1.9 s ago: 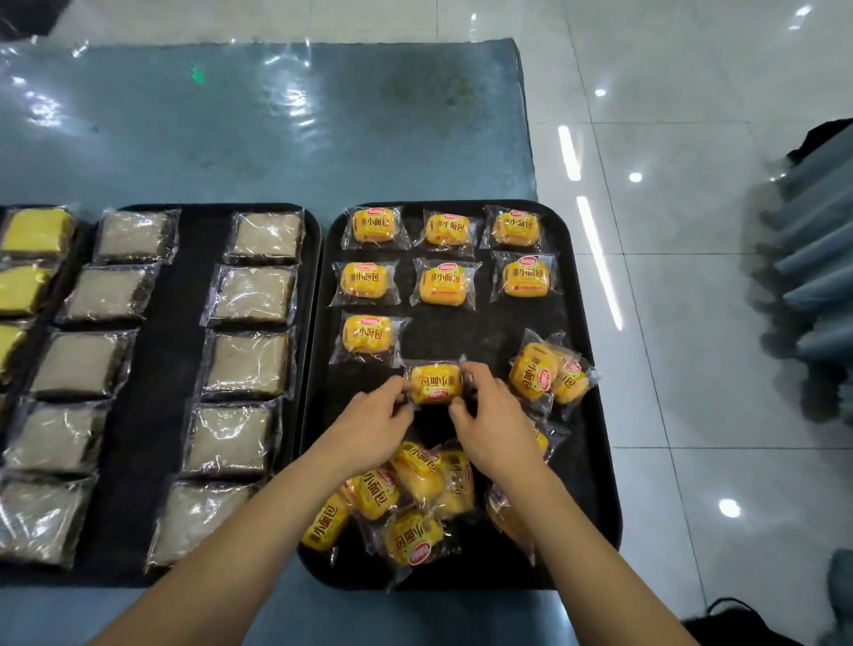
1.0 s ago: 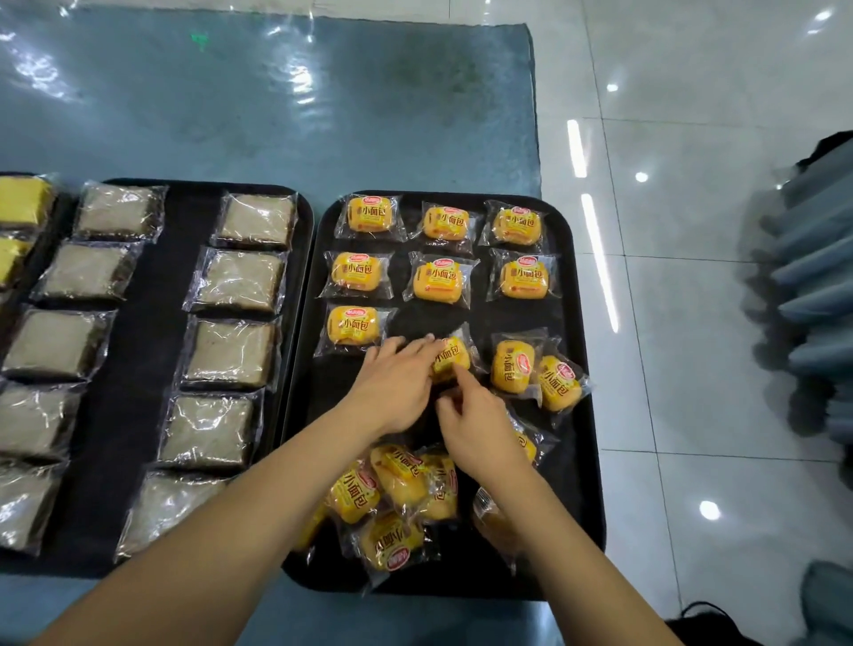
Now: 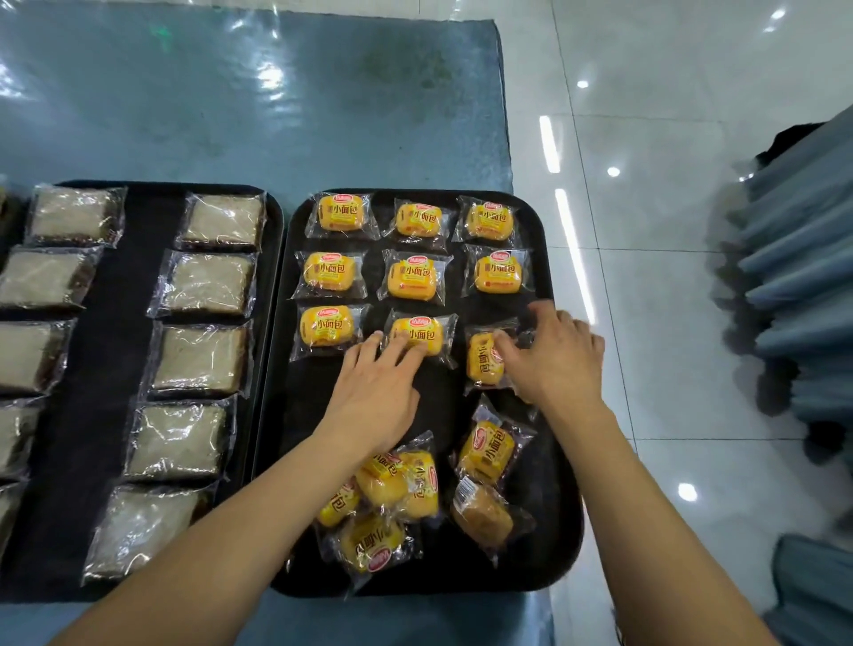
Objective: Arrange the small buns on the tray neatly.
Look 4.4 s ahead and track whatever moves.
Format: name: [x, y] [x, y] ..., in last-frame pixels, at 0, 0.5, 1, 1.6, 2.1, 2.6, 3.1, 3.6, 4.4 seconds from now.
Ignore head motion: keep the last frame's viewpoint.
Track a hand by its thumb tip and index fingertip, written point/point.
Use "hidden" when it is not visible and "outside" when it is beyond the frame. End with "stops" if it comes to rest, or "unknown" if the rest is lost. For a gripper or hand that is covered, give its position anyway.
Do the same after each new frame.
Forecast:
yellow wrapped small bun: [486, 358] [489, 366] [495, 340] [504, 327] stops
yellow wrapped small bun: [539, 397] [539, 397] [539, 397] [539, 397] [522, 459] [502, 405] [509, 392] stops
yellow wrapped small bun: [486, 450] [486, 450] [486, 450] [486, 450] [486, 450] [486, 450] [475, 475] [424, 403] [429, 400]
yellow wrapped small bun: [382, 478] [382, 478] [382, 478] [382, 478] hidden hidden hidden [387, 495] [372, 498]
left hand: [414, 380]/[424, 332] [453, 405]/[475, 360] [464, 394]/[490, 365] [412, 397]/[427, 359] [422, 453]/[434, 429] [392, 476]/[408, 439] [388, 495]/[403, 464] [385, 478]/[391, 435] [340, 558]/[359, 490]
right hand: [501, 333]/[528, 317] [508, 374]/[524, 381] [491, 348]/[508, 325] [532, 353]/[535, 325] [535, 451]/[538, 411] [524, 416]/[517, 373] [489, 487]/[509, 453] [448, 411]/[457, 405] [409, 503]/[422, 506]

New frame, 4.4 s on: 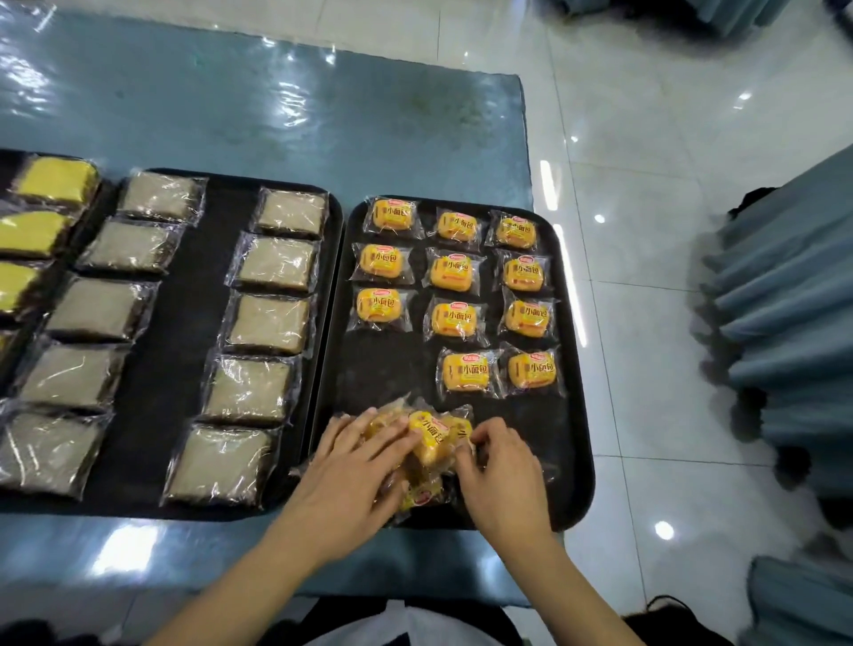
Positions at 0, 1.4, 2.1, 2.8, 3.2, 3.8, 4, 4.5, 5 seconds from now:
yellow wrapped small bun: [509, 473] [509, 473] [518, 457] [524, 463] [528, 463] [533, 464] [532, 430] [541, 421] [541, 421]
yellow wrapped small bun: [426, 437] [384, 355] [384, 362] stops
left hand: [404, 478]/[417, 428] [382, 386]/[377, 357] [490, 492]/[522, 447] [483, 483]/[517, 446] [496, 475]/[508, 450] [505, 481]/[518, 464] [498, 471]/[519, 432] [427, 482]/[429, 445] [437, 460]/[446, 437]
right hand: [459, 441]/[468, 445] [393, 380]/[397, 354] [518, 520]/[533, 467] [547, 452]/[547, 457] [537, 490]/[534, 494] [530, 484]/[541, 445] [544, 450]/[545, 407] [478, 462]/[481, 449] [447, 447]/[475, 428]

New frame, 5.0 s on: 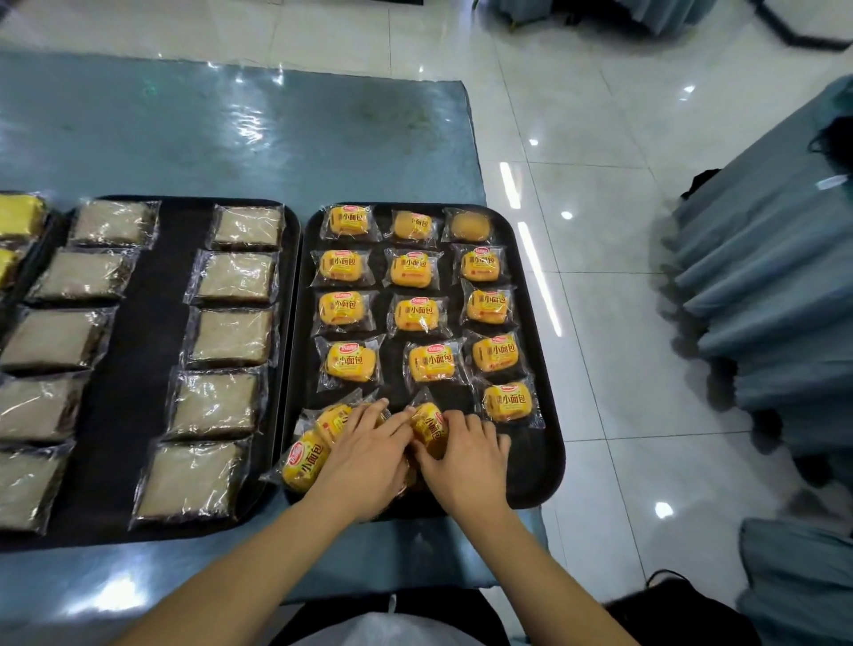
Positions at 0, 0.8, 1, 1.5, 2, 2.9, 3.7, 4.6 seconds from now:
yellow wrapped small bun: [387, 470] [387, 470] [381, 483] [390, 485] [400, 492] [424, 466] [416, 401] [418, 398]
yellow wrapped small bun: [428, 425] [497, 453] [522, 462] stops
yellow wrapped small bun: [336, 424] [346, 416] [342, 416] [337, 413] [337, 413] [335, 408] [336, 405] hidden
yellow wrapped small bun: [371, 420] [371, 420] [371, 420] [371, 420] [371, 420] hidden [367, 424] [342, 423]
left hand: [409, 448]/[417, 426] [354, 471]/[353, 409] [345, 476]/[350, 412] [372, 520]/[378, 489] [376, 524]/[394, 479] [379, 462]/[393, 442] [352, 452]/[359, 413] [354, 446]/[338, 400]
right hand: [418, 435]/[445, 415] [487, 482]/[481, 441] [413, 486]/[420, 458] [416, 509]/[407, 470] [419, 491]/[422, 478] [429, 490]/[434, 434] [441, 414]/[414, 384] [366, 430]/[365, 408]

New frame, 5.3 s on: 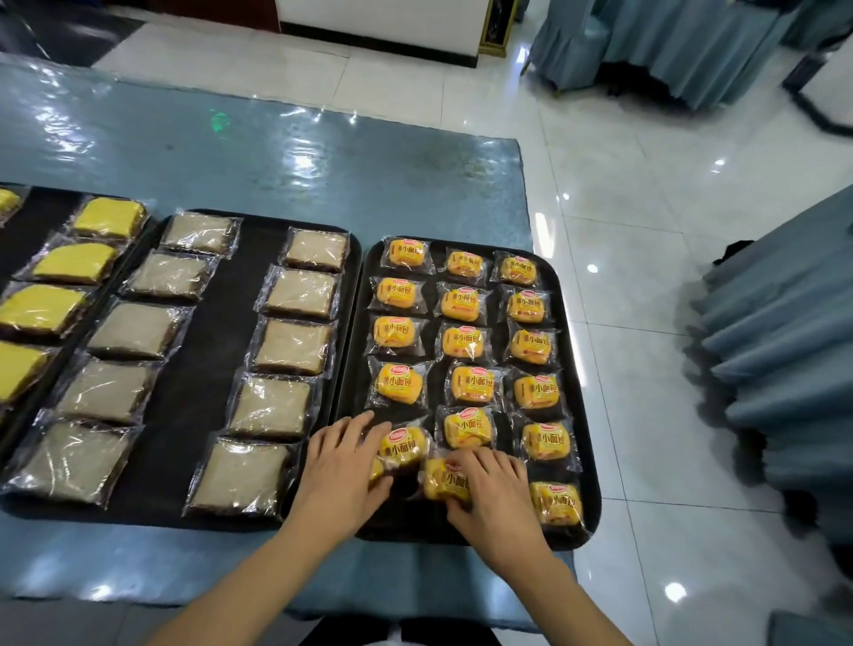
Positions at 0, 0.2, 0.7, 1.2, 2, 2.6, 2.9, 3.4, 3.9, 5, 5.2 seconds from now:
yellow wrapped small bun: [375, 468] [375, 472] [367, 475] [358, 498] [372, 501] [389, 502] stops
yellow wrapped small bun: [446, 480] [480, 505] hidden hidden [482, 505] stops
left hand: [388, 478]/[387, 428] [385, 476]/[387, 437] [381, 495]/[360, 426] [365, 526]/[362, 462] [352, 518]/[354, 492] [385, 482]/[393, 449] [404, 461]/[408, 434] [429, 289]/[434, 266] [426, 284]/[423, 260] [426, 284]/[423, 260] [449, 283]/[447, 263]
right hand: [451, 500]/[448, 460] [485, 523]/[476, 480] [432, 464]/[429, 427] [401, 448]/[404, 416] [393, 508]/[393, 485] [430, 483]/[424, 455] [446, 455]/[450, 427] [459, 294]/[467, 266] [449, 283]/[459, 258] [452, 281]/[461, 253] [488, 271]/[495, 247]

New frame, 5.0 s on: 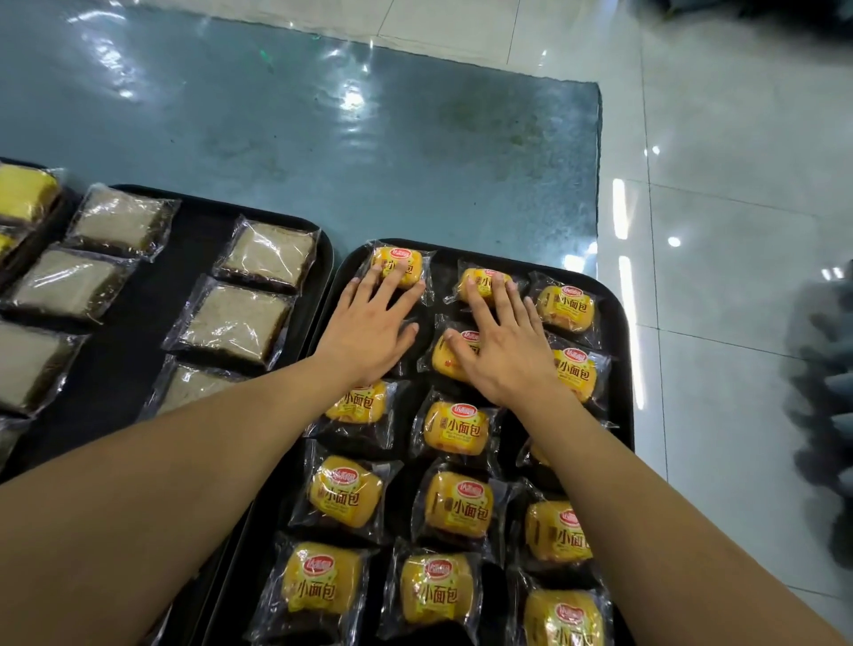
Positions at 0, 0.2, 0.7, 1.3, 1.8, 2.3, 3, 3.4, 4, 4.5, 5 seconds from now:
yellow wrapped small bun: [458, 503] [458, 503] [458, 503] [458, 503] [458, 503] [450, 502] [432, 497] stops
yellow wrapped small bun: [436, 587] [436, 587] [436, 587] [436, 587] [436, 587] [436, 587] [436, 587] [436, 587] [421, 591] stops
left hand: [414, 323]/[416, 281] [444, 333]/[448, 295] [395, 400]/[391, 349] [374, 428]/[375, 375] [351, 524]/[368, 461] [368, 471]/[369, 401] [362, 466]/[366, 402] [337, 604]/[356, 535] outside/[323, 574] outside/[322, 632] [332, 576]/[353, 510]
right hand: [452, 326]/[473, 278] [510, 317]/[529, 275] [452, 384]/[465, 340] [525, 399]/[548, 354] [425, 512]/[449, 439] [442, 529]/[465, 474] [488, 478]/[507, 421] [499, 527]/[500, 474] [432, 630]/[425, 557] outside/[434, 633] [450, 571]/[460, 508]

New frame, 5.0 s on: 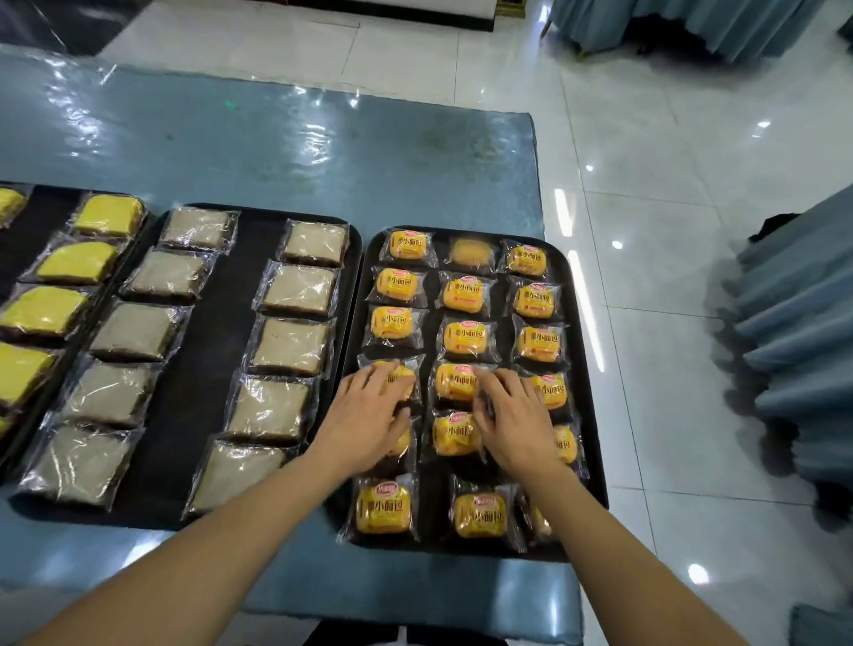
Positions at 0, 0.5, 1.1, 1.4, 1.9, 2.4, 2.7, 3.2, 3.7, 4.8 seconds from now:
left hand: [408, 409]/[413, 376] [431, 271]/[429, 241] [426, 276]/[422, 247] [423, 278]/[420, 250] [424, 313]/[419, 285] [462, 317]/[464, 290] [466, 319]/[464, 293] [415, 361]/[408, 326] [426, 360]/[422, 333] [407, 419]/[404, 378]
right hand: [479, 401]/[479, 368] [460, 270]/[470, 243] [497, 271]/[510, 251] [479, 278]/[486, 255] [452, 311]/[459, 280] [513, 312]/[526, 289] [510, 313]/[524, 286] [441, 376]/[454, 345] [476, 356]/[487, 322] [441, 412]/[449, 374]

